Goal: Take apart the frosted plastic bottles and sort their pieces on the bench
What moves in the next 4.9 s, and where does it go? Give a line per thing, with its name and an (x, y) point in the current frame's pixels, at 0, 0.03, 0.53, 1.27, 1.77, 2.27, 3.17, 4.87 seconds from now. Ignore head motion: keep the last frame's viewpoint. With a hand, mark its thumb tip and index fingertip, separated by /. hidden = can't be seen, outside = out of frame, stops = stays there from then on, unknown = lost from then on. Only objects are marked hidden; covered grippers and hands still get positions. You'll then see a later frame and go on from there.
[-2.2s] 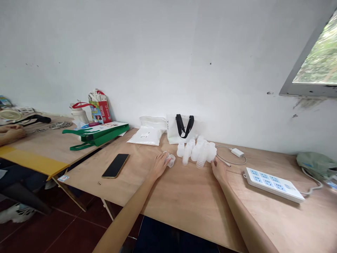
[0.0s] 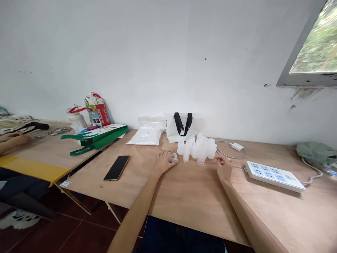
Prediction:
left hand: (177, 162)/(174, 159) (177, 162)/(174, 159) (174, 159)/(172, 159) (173, 160)/(171, 158) (178, 159)/(178, 160) (201, 168)/(201, 172) (190, 167)/(193, 175) (195, 166)/(194, 179)
right hand: (218, 160)/(215, 158) (218, 160)/(215, 158) (213, 161)/(208, 160) (202, 169)/(197, 171) (201, 175)/(199, 179) (199, 173)/(200, 178) (199, 165)/(199, 178) (202, 167)/(208, 171)

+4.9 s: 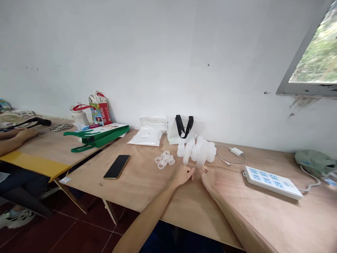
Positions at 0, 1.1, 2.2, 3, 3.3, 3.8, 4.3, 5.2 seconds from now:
left hand: (194, 168)/(193, 181) (196, 170)/(191, 177) (185, 157)/(191, 164) (187, 159)/(193, 164) (192, 164)/(200, 184) (190, 163)/(183, 181) (197, 171)/(194, 184) (198, 179)/(204, 167)
right hand: (201, 169)/(207, 174) (195, 171)/(195, 170) (190, 174)/(185, 175) (191, 174)/(186, 171) (187, 177)/(183, 174) (190, 174)/(183, 168) (188, 177)/(181, 171) (185, 174)/(187, 164)

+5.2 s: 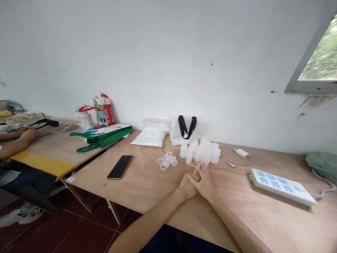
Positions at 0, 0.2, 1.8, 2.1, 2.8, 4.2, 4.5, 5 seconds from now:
left hand: (201, 180)/(208, 169) (200, 179)/(202, 165) (204, 178)/(206, 177) (203, 177)/(206, 178) (204, 179)/(205, 175) (201, 170)/(206, 174) (201, 170)/(206, 174) (204, 175)/(206, 175)
right hand: (189, 175)/(190, 165) (190, 174)/(187, 167) (189, 176)/(189, 172) unknown

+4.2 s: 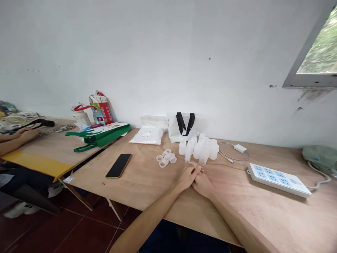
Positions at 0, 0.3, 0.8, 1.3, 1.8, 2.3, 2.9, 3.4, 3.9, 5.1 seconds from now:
left hand: (200, 167)/(204, 171) (200, 167)/(205, 170) (203, 172)/(205, 171) (197, 164)/(200, 175) (202, 171)/(203, 160) (208, 187)/(211, 177) (209, 183)/(210, 183) (210, 188)/(210, 169) (210, 184)/(212, 176) (208, 180)/(211, 173)
right hand: (193, 179)/(185, 165) (193, 179)/(185, 168) (192, 179)/(185, 171) (191, 173)/(186, 174) (200, 163)/(196, 161) (188, 174)/(187, 174) (193, 167)/(191, 168) (192, 172)/(194, 175) unknown

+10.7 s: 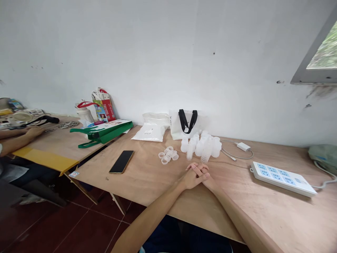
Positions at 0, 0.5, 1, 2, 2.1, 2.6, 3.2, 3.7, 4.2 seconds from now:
left hand: (208, 176)/(209, 171) (209, 177)/(211, 166) (205, 171)/(204, 157) (192, 159)/(196, 150) (192, 159)/(195, 150) (192, 159)/(194, 149) (194, 158)/(194, 147) (197, 166)/(203, 163) (192, 170)/(196, 172)

